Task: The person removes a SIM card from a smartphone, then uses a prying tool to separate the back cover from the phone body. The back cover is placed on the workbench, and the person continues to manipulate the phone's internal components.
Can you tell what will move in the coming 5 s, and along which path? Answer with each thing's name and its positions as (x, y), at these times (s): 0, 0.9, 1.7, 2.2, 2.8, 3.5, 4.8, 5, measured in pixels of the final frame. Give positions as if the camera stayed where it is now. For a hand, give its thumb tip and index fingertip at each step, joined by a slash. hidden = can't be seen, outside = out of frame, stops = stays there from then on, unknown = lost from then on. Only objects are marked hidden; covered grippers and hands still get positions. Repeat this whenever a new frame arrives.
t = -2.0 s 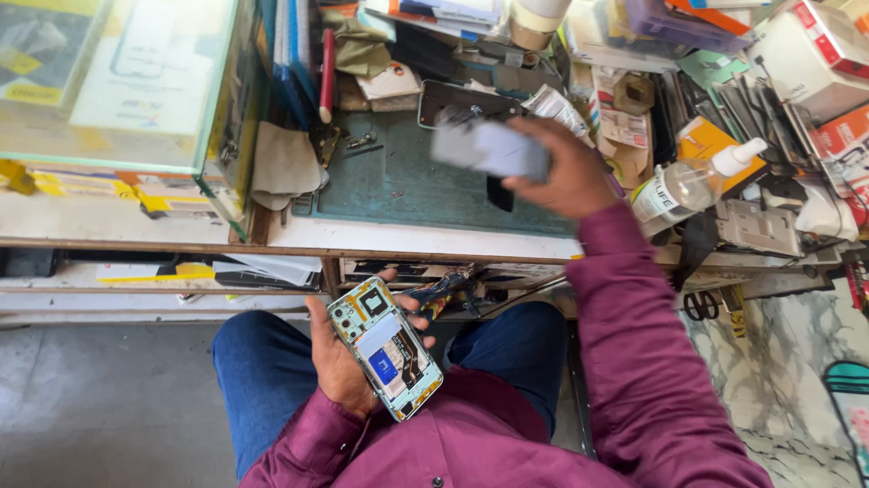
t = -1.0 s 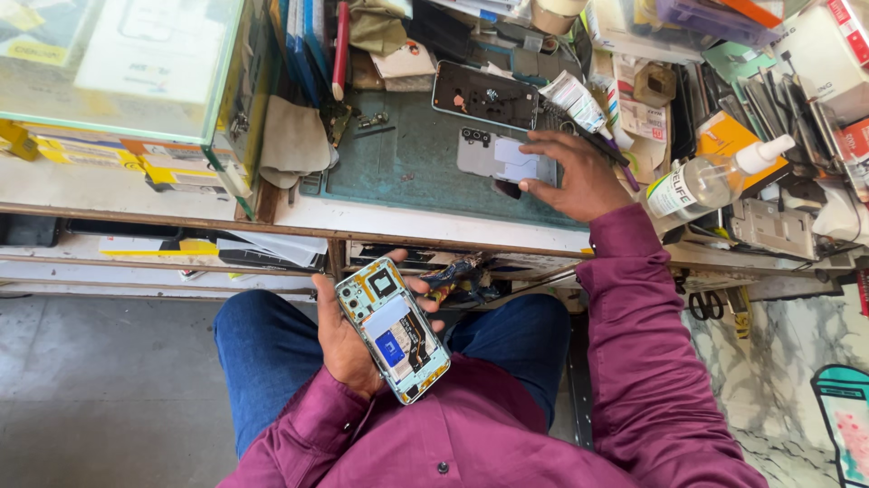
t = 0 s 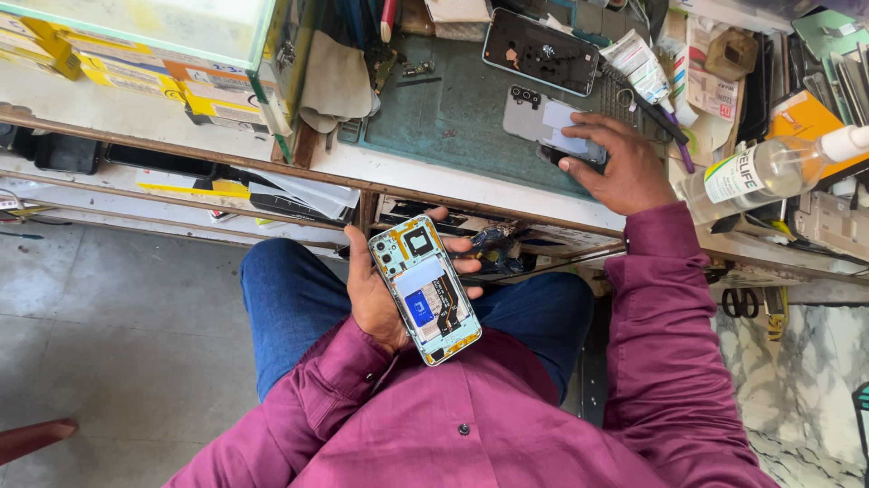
opened smartphone with exposed internals: (425, 290) (427, 291) (425, 285) (425, 285) (426, 288) (416, 288) (411, 287) (408, 284)
light grey phone back cover: (554, 126) (553, 126) (553, 131) (564, 126) (569, 120) (577, 114) stops
left hand: (340, 228)/(443, 210) (337, 231)/(444, 212) (332, 230)/(440, 207) (334, 229)/(441, 207) (338, 229)/(441, 210) (328, 228)/(432, 208) (321, 224)/(428, 204) (320, 225)/(423, 202)
right hand: (563, 167)/(566, 134) (561, 165)/(566, 135) (559, 160)/(566, 136) (561, 160)/(569, 137) (549, 156)/(556, 127) (436, 92)/(463, 39) (496, 58)/(477, 27) (572, 104)/(565, 81)

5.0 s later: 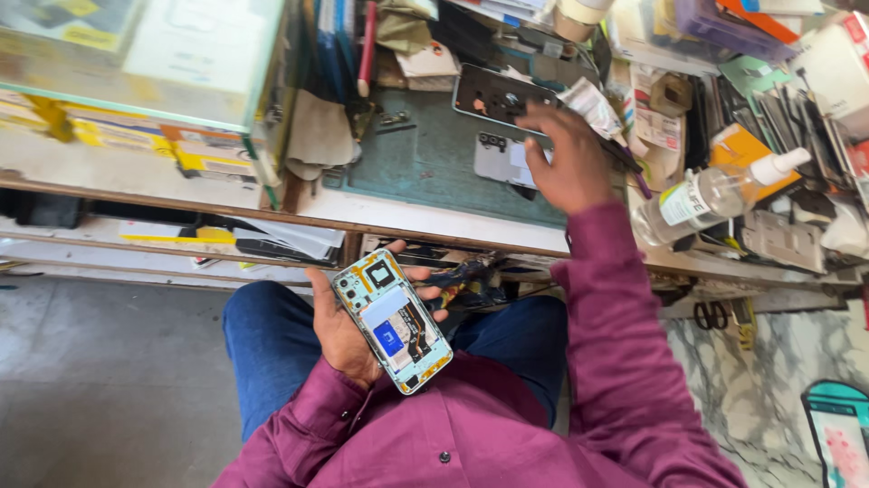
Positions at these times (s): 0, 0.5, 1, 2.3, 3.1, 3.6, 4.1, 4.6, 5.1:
opened smartphone with exposed internals: (391, 321) (396, 324) (404, 322) (414, 316) (435, 328) (433, 323) (437, 329) (423, 303) (430, 299)
light grey phone back cover: (512, 161) (490, 144) stops
left hand: (303, 271)/(400, 242) (307, 269)/(407, 244) (318, 269)/(414, 244) (343, 271)/(419, 246) (374, 266)/(449, 258) (376, 269)/(444, 260) (382, 265)/(451, 261) (346, 258)/(421, 231) (358, 263)/(427, 233)
right hand: (528, 143)/(520, 123) (456, 186)/(468, 147) (512, 265)/(506, 253) (420, 363)/(432, 354) (532, 305)/(536, 309) (429, 359)/(435, 347) (512, 286)/(517, 287) (465, 387)/(474, 372) (452, 364)/(463, 357)

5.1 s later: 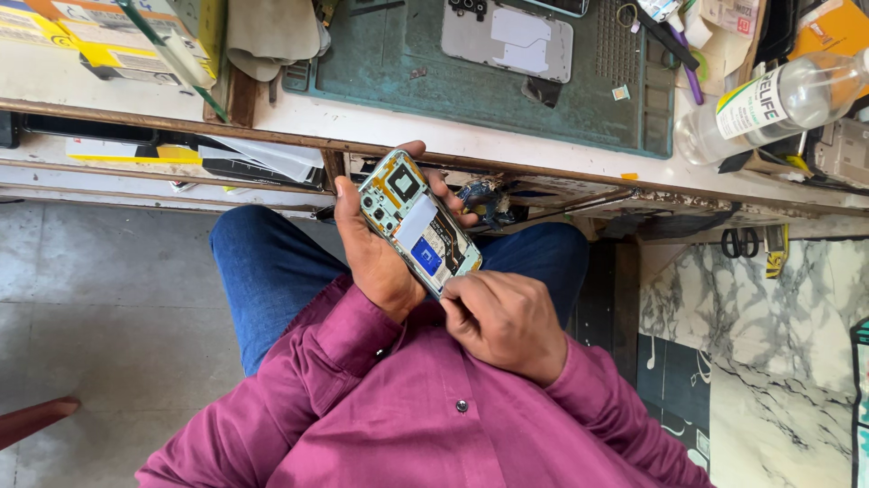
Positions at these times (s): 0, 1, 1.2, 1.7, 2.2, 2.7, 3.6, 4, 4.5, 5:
opened smartphone with exposed internals: (421, 228) (419, 233) (416, 232) (412, 233) (421, 240) (425, 245) (420, 243) (419, 243) (442, 228) (555, 196)
left hand: (334, 182)/(420, 146) (326, 176)/(414, 149) (327, 177)/(414, 148) (320, 180)/(405, 147) (332, 181)/(425, 155) (340, 181)/(435, 158) (337, 179)/(430, 157) (334, 181)/(426, 158) (360, 183)/(429, 149) (478, 110)/(478, 88)
right hand: (444, 302)/(456, 295) (448, 322)/(450, 296) (448, 318)/(453, 306) (515, 284)/(504, 271) (491, 266)/(491, 248) (486, 264)/(483, 259) (454, 295)/(465, 242) (457, 292)/(462, 241) (445, 308)/(481, 211) (556, 265)/(588, 182)

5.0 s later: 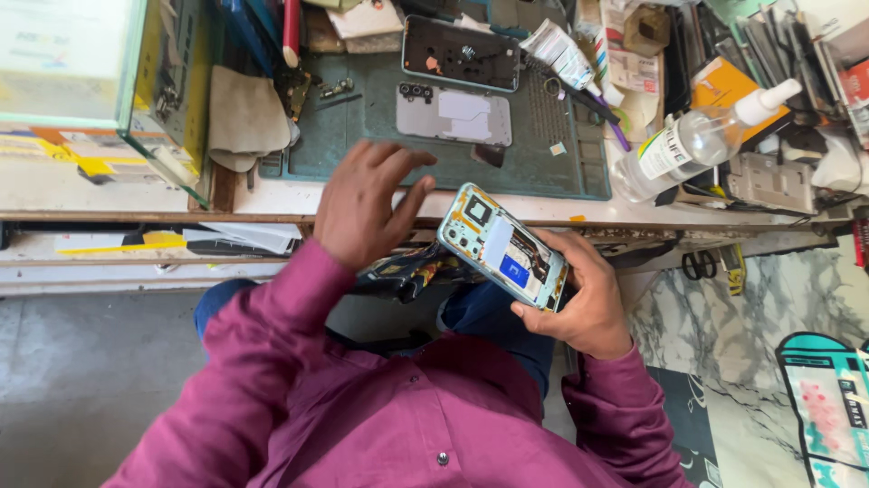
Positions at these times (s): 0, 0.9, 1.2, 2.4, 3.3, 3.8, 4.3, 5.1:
opened smartphone with exposed internals: (504, 249) (482, 214) (459, 191) (441, 163) stops
white glue tube: (561, 57) (561, 57) (561, 57) (561, 57) (563, 44) outside (592, 8) (551, 1)
left hand: (426, 184)/(426, 164) (418, 184)/(418, 139) (415, 234)/(408, 139) (417, 209)/(405, 141) (425, 205)/(404, 124) (423, 207)/(404, 131) stops
right hand: (516, 310)/(533, 233) (506, 264)/(520, 185) (492, 239)/(487, 158) (571, 165)/(577, 156) (563, 76)/(575, 52) (614, 7)/outside (593, 13)/(615, 4) (511, 44)/(512, 41)

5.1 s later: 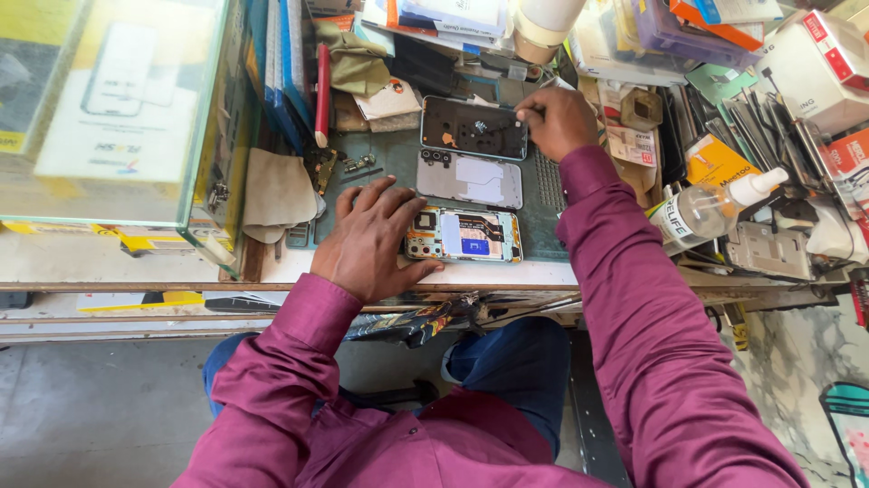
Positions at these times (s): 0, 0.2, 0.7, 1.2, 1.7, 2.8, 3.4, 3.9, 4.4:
light grey phone back cover: (468, 179) (468, 179) (468, 179) (472, 179) (468, 148) (449, 138) hidden hidden hidden
black phone display frame: (474, 129) (482, 101) (474, 82) (459, 75) (459, 75) (459, 75) hidden hidden hidden
left hand: (438, 267)/(419, 198) (437, 267)/(419, 199) (436, 267)/(417, 200) (439, 261)/(420, 197) (441, 260)/(420, 195) (221, 319)/(196, 311) (73, 388)/(71, 391) outside (21, 156)/(19, 124)
right hand: (520, 114)/(521, 110) (530, 95)/(529, 93) (522, 74)/(523, 72) (500, 194)/(501, 171) (503, 178)/(500, 151) (516, 179)/(507, 171) (299, 273)/(297, 274) (374, 308)/(373, 307) (396, 311)/(396, 308)

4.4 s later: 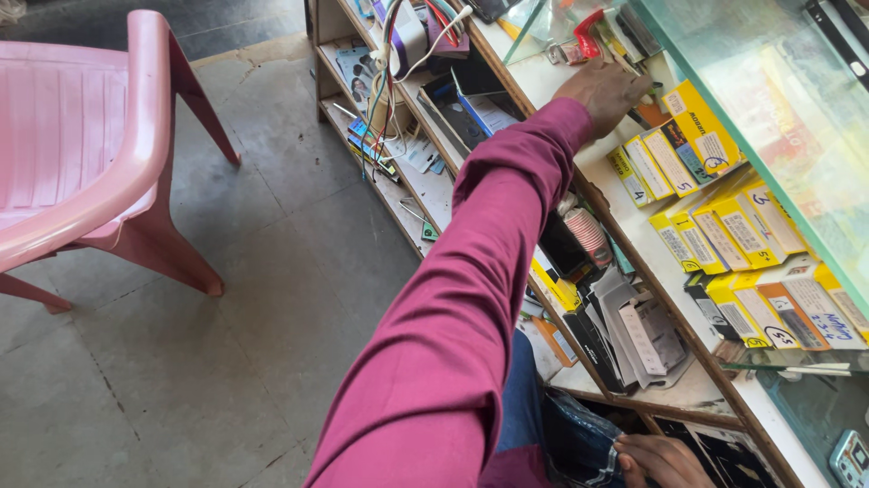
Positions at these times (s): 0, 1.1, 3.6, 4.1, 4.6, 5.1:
dark metal tweezers: hidden (591, 181) outside outside outside (524, 425)
thin screwdriver: hidden hidden hidden hidden (346, 195) (480, 344)
left hand: (615, 103)/(642, 90) (611, 188)/(605, 177) unknown
right hand: (624, 453)/(625, 449) (628, 329)/(652, 292) (747, 12)/(759, 14) (744, 20)/(755, 5) (772, 40)/(793, 21) (543, 462)/(545, 430)

